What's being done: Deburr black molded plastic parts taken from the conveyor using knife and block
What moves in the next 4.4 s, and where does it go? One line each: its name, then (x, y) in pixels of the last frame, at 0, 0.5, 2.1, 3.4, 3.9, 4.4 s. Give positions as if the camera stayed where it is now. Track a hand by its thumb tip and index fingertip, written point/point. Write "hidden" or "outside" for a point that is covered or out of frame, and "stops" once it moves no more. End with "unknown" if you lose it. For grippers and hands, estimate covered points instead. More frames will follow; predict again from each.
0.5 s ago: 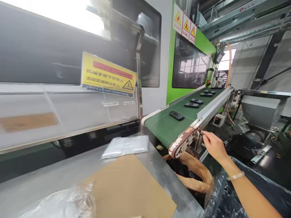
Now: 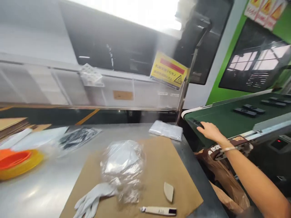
black molded plastic shell: (197, 124) outside outside outside outside outside
beige wedge-shaped block: (169, 191) (169, 191) outside outside outside (152, 205)

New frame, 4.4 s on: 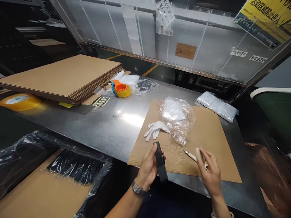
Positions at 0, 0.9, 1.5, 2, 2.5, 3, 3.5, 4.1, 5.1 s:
black molded plastic shell: (161, 162) (171, 182) (171, 185) (160, 173) (150, 162) (147, 162) (147, 163) (147, 162) (140, 164)
cream-handled utility knife: (195, 159) (195, 159) (195, 159) (196, 159) (178, 186) (162, 202) (162, 204) (162, 203) (160, 205)
beige wedge-shaped block: (199, 156) (204, 151) stops
left hand: (158, 145)/(159, 145) (179, 192)/(183, 176) (180, 197)/(181, 185) (158, 157)/(169, 167) (142, 150)/(156, 152) (138, 150)/(150, 143) (137, 152)/(144, 143) (137, 151)/(145, 142) unknown
right hand: (197, 160)/(198, 150) (179, 179)/(175, 172) (178, 181)/(178, 181) (190, 156)/(190, 154) (175, 182)/(176, 194) (157, 192)/(160, 214) (156, 195)/(160, 216) (156, 193)/(161, 214) (154, 194)/(157, 213)

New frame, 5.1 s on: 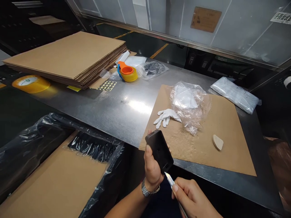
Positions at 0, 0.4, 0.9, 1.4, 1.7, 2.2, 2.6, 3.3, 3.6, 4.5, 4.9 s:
black molded plastic shell: (155, 152) (152, 153) (148, 155) (149, 156) (153, 152) (159, 152) (160, 153) (164, 153) (165, 154) (166, 154) (174, 160)
cream-handled utility knife: (176, 193) (176, 186) (170, 187) (172, 186) (176, 183) (183, 177) (183, 178) (186, 177) (187, 176) (190, 196) (204, 167)
right hand: (170, 182)/(173, 199) (179, 189)/(174, 183) (178, 186)/(172, 177) (179, 186)/(173, 179) (182, 185)/(177, 176) (185, 181)/(182, 167) (184, 182)/(182, 169) (188, 180)/(185, 169) (189, 177)/(189, 180) (178, 180)/(177, 202) (192, 170)/(190, 163)

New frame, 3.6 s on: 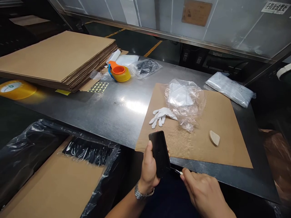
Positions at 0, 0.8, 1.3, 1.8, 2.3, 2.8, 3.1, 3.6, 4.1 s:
black molded plastic shell: (160, 154) (161, 154) (170, 159) (178, 170) (180, 181) (180, 176) (178, 169) (178, 167) (183, 153)
cream-handled utility knife: (183, 174) (186, 195) (199, 164) (186, 170) (200, 155) (200, 160) (197, 160) (203, 168) (201, 181)
left hand: (151, 140)/(166, 146) (152, 141)/(166, 141) (167, 144)/(177, 155) (178, 154)/(183, 166) (178, 158)/(189, 178) (179, 156)/(185, 166) (176, 152)/(188, 166) (178, 151)/(190, 164) (173, 140)/(181, 142)
right hand: (185, 175)/(186, 178) (175, 178)/(175, 200) (188, 168)/(186, 161) (173, 174)/(182, 174) (189, 151)/(191, 162) (188, 153)/(188, 162) (185, 159)/(184, 152) (193, 162)/(194, 144) (191, 169)/(196, 161)

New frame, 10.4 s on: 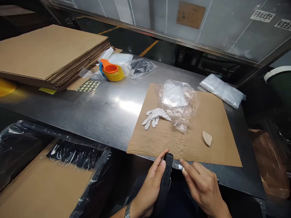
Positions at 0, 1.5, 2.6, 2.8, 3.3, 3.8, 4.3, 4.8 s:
black molded plastic shell: (165, 180) hidden (178, 165) (178, 165) (176, 170) (175, 180) (177, 181) (177, 184)
cream-handled utility knife: (186, 170) (187, 169) (205, 175) (205, 173) (211, 174) (213, 183) (216, 186) (216, 187)
right hand: (186, 173)/(180, 161) (187, 171)/(181, 161) (191, 171)/(187, 162) (191, 170)/(187, 160) (195, 173)/(190, 164) (197, 180)/(192, 175) (198, 182)/(194, 178) (199, 183)/(194, 180)

